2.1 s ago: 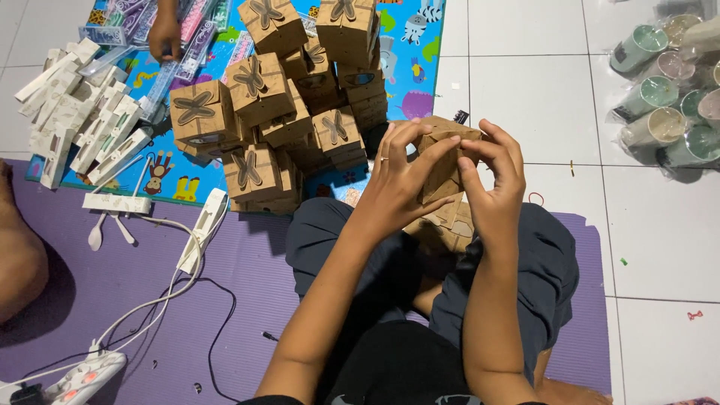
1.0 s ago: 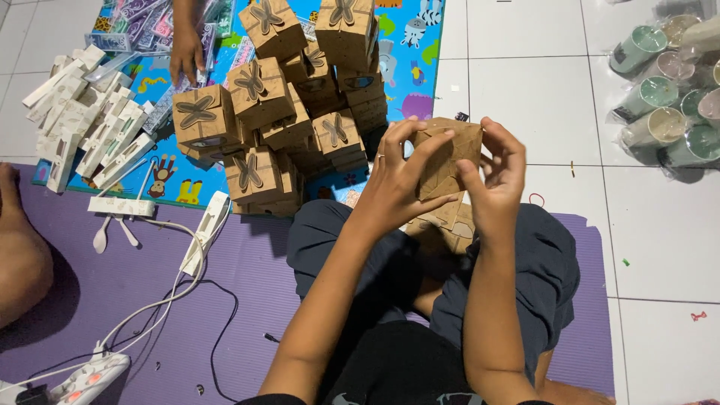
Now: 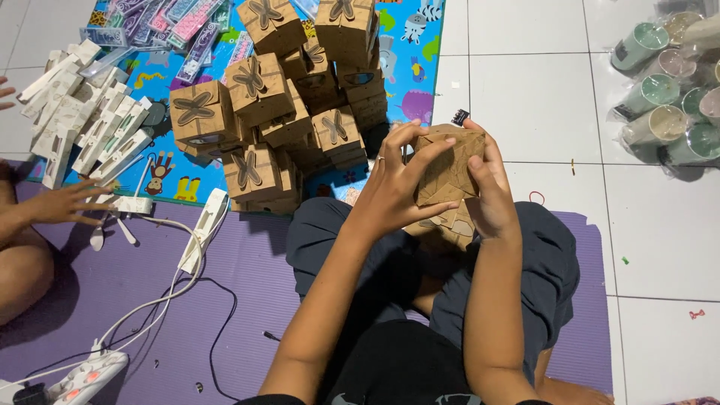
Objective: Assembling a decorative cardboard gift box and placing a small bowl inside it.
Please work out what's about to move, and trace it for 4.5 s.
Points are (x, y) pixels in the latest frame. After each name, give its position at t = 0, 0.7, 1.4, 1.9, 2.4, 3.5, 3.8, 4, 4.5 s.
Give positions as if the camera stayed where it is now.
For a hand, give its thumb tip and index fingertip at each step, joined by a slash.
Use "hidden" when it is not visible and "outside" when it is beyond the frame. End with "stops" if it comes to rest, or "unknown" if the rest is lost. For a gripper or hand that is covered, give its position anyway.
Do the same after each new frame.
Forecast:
brown cardboard gift box with printed bow: (448, 165) (441, 157) (429, 144) (419, 141) (419, 139) (417, 144) (417, 143) (417, 142) (408, 136)
left hand: (459, 204)/(452, 143) (447, 194)/(446, 143) (441, 182)/(440, 136) (436, 180)/(392, 126) (420, 174)/(392, 127) (406, 169)/(393, 137) (403, 166)/(393, 142) (403, 168)/(394, 146) (416, 175)/(414, 154)
right hand: (473, 157)/(465, 122) (468, 162)/(476, 122) (451, 151)/(451, 129) (432, 153)/(446, 117) (428, 163)/(453, 115) (429, 167)/(447, 125) (427, 167)/(446, 128) (428, 167)/(446, 129) (427, 164)/(435, 131)

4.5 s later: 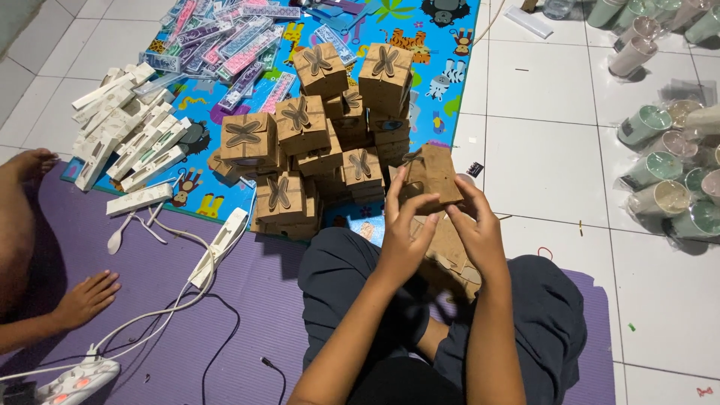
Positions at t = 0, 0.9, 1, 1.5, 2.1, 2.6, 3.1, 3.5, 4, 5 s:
brown cardboard gift box with printed bow: (432, 180) (448, 174) (428, 179) (403, 194) (401, 192) (404, 187) (405, 187) (402, 190) (407, 197) (434, 150)
small light blue bowl: hidden hidden hidden (427, 177) hidden hidden hidden (458, 221) (468, 198) (544, 159)
left hand: (436, 216)/(437, 197) (417, 220)/(392, 173) (399, 217)/(393, 186) (383, 214)/(386, 200) (374, 202)/(397, 208) (376, 199)/(397, 200) (378, 196)/(400, 202) (375, 200)/(390, 197) (383, 210)/(394, 200) (422, 200)/(385, 148)
right hand: (446, 207)/(456, 178) (453, 203)/(484, 180) (431, 206)/(466, 182) (407, 217)/(426, 198) (420, 200)/(431, 194) (413, 177)/(415, 188) (411, 196)/(421, 185) (461, 218)/(469, 212) (455, 219)/(472, 205) (550, 192)/(525, 170)

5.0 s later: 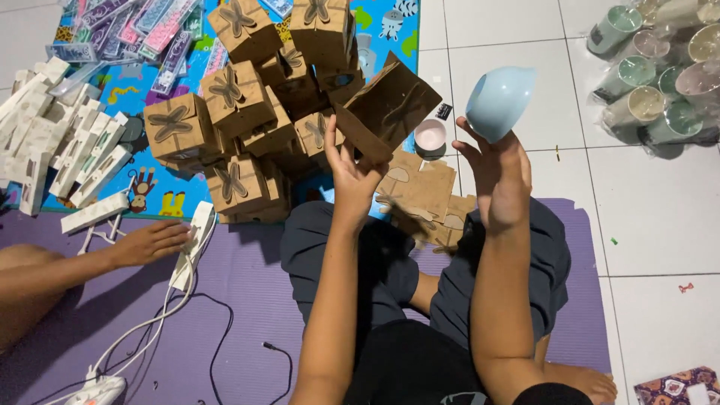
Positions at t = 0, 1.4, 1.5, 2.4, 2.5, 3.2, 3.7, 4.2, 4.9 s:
brown cardboard gift box with printed bow: (386, 110) (377, 130) (378, 132) (407, 157) (402, 159) (394, 161) stops
small light blue bowl: (499, 102) (424, 158) (420, 160) (413, 169) (407, 172) (400, 173) stops
left hand: (383, 167)/(333, 118) (366, 172)/(325, 125) (367, 175)/(328, 127) (405, 187)/(367, 145) (410, 184)/(364, 147) (405, 177)/(360, 152) (390, 178)/(352, 157) (394, 177)/(358, 159) (391, 171)/(357, 154)
right hand: (509, 139)/(482, 118) (447, 159)/(436, 147) (442, 162)/(435, 149) (421, 167)/(423, 155) (418, 169)/(417, 159) (410, 179)/(400, 167) (394, 181)/(396, 167) (394, 191)/(402, 181) (393, 190)/(403, 172)

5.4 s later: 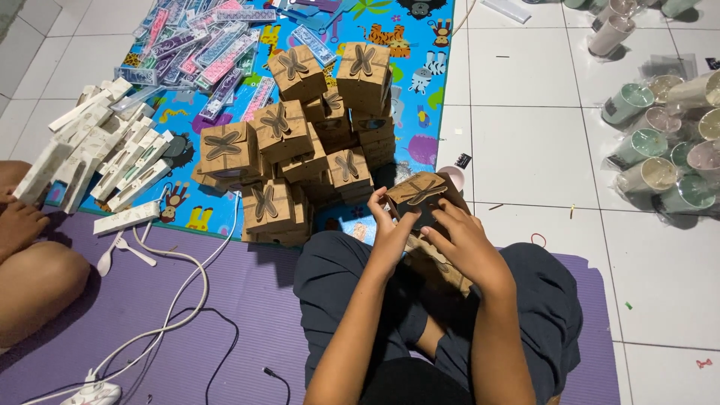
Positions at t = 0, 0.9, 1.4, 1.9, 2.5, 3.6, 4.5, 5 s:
brown cardboard gift box with printed bow: (420, 200) (413, 202) (409, 192) (436, 200) (458, 184) (473, 197) (455, 199) (444, 200)
small light blue bowl: (420, 214) (417, 214) (410, 203) (431, 200) (452, 188) (463, 205) (451, 207) (430, 214)
left hand: (419, 211)/(387, 190) (413, 211)/(384, 191) (400, 203)/(372, 187) (406, 170)/(394, 157) (410, 171)/(421, 156) (459, 164)/(470, 166) (458, 173)/(453, 163) (450, 173)/(451, 167)
right hand: (419, 229)/(426, 212) (417, 231)/(423, 210) (463, 232)/(456, 197) (451, 248)/(495, 168) (464, 226)/(489, 165) (480, 245)/(492, 168) (464, 242)/(475, 182) (444, 249)/(454, 193)

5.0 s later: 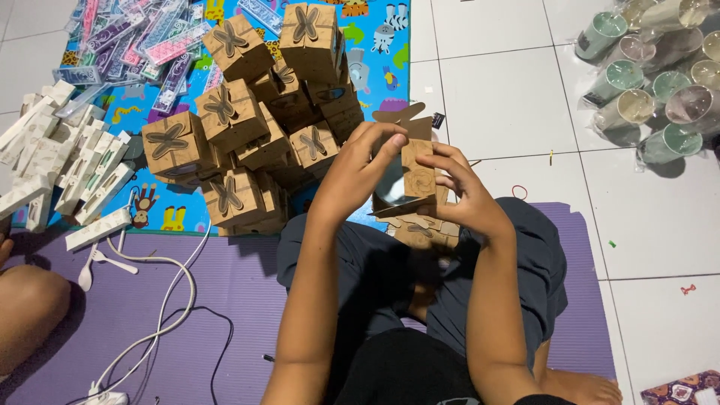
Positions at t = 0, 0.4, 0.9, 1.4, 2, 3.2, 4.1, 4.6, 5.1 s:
brown cardboard gift box with printed bow: (405, 166) (422, 157) (425, 157) (421, 159) (419, 161) (390, 157) stops
small light blue bowl: (393, 183) (410, 165) (416, 169) hidden hidden hidden hidden hidden hidden
left hand: (403, 137)/(407, 130) (374, 168)/(373, 115) (421, 228)/(392, 143) (424, 213)/(402, 148) (421, 208)/(405, 155) (376, 180)/(384, 161) (391, 189)/(386, 177) (390, 185)/(387, 163) (391, 185)/(384, 163)
right hand: (414, 217)/(417, 157) (428, 207)/(444, 146) (428, 210)/(446, 148) (430, 210)/(443, 156) (428, 209)/(439, 157) (396, 201)/(411, 142) (399, 200)/(408, 147) (404, 195)/(409, 156) (405, 194)/(410, 165)

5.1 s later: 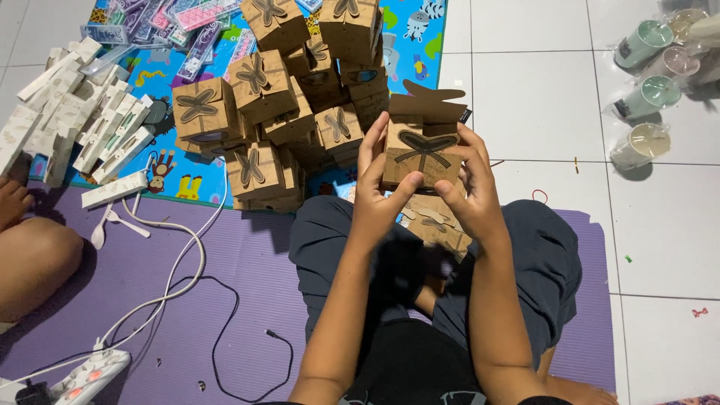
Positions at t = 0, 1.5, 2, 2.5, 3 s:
brown cardboard gift box with printed bow: (423, 146) (418, 150) (405, 160) (362, 190) (360, 188)
left hand: (423, 174)/(418, 151) (415, 173)/(398, 150) (400, 184)/(358, 145) (352, 197)/(341, 178) (343, 194)/(342, 179)
right hand: (435, 185)/(441, 156) (437, 173)/(445, 167) (438, 165)/(443, 146) (525, 163)/(528, 153) (484, 187)/(485, 171)

